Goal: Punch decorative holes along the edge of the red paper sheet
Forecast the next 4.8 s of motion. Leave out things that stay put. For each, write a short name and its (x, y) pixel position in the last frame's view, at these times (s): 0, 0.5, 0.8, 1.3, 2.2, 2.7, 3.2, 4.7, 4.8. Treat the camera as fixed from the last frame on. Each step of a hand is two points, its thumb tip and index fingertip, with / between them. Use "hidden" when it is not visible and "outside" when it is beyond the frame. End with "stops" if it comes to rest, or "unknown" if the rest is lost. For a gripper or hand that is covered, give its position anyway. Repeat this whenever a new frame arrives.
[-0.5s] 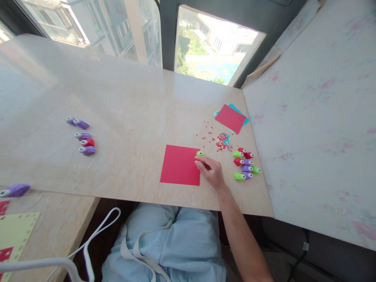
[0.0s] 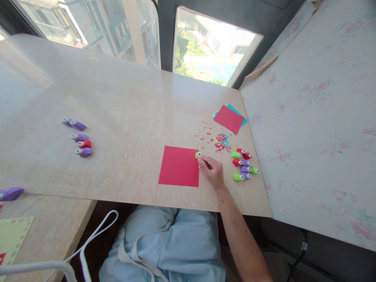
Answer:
right hand: (200, 160)/(197, 159) (205, 156)/(202, 156) (203, 152)/(204, 158) (199, 153)/(204, 159) (198, 160)/(199, 155) (197, 159)/(198, 152) (200, 153)/(204, 161) (195, 154)/(206, 152) (195, 154)/(206, 153)

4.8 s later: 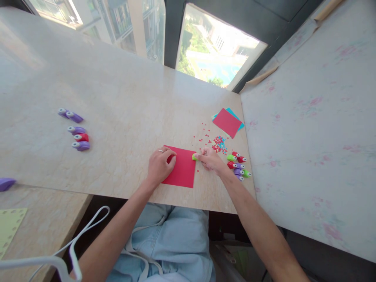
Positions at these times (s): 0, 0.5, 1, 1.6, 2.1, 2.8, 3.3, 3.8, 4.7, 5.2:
green craft punch: (195, 157) (195, 157) (194, 156) (194, 157) (196, 158) (213, 154) (212, 156) (213, 156) (211, 153) (158, 142)
right hand: (193, 155)/(203, 154) (194, 155)/(203, 155) (193, 156)/(201, 155) (194, 157)/(203, 158) (192, 161)/(195, 155) (212, 157)/(213, 152) (214, 158)/(213, 154) (214, 158)/(213, 155) (215, 156)/(212, 152) (153, 148)/(155, 139)

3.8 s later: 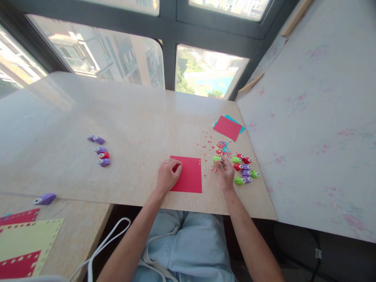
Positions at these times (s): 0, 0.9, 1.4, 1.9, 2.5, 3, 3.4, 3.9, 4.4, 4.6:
green craft punch: (217, 159) (214, 156) (165, 151) (135, 172) (118, 152) stops
right hand: (217, 160)/(217, 158) (218, 158)/(215, 156) (162, 156)/(163, 149) (131, 177)/(131, 173) (121, 170)/(117, 160) (153, 166)/(150, 166) (220, 166)/(219, 164) (239, 186)/(243, 177) (230, 180)/(234, 171) (234, 181)/(240, 173)

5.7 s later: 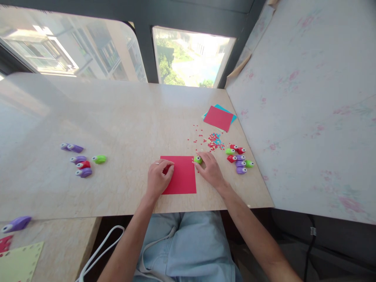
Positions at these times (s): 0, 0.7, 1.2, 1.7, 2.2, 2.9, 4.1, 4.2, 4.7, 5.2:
left hand: (172, 166)/(174, 166) (172, 165)/(174, 166) (172, 166)/(174, 166) (181, 166)/(175, 163) (173, 157)/(171, 161) (176, 159)/(176, 156) (180, 152)/(176, 153) (180, 152)/(177, 153) (186, 156)/(186, 154) (186, 155)/(187, 152)

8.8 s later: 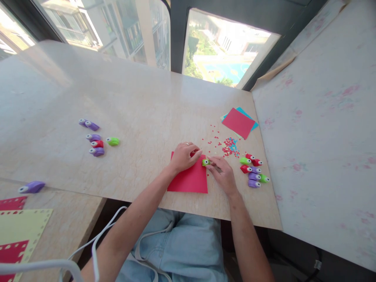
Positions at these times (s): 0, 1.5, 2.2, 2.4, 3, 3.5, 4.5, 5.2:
right hand: (208, 165)/(205, 157) (208, 167)/(206, 161) (216, 162)/(216, 166) (210, 161)/(215, 170) (204, 163)/(214, 168) (204, 163)/(214, 166) (204, 164)/(214, 167) (207, 165)/(210, 156)

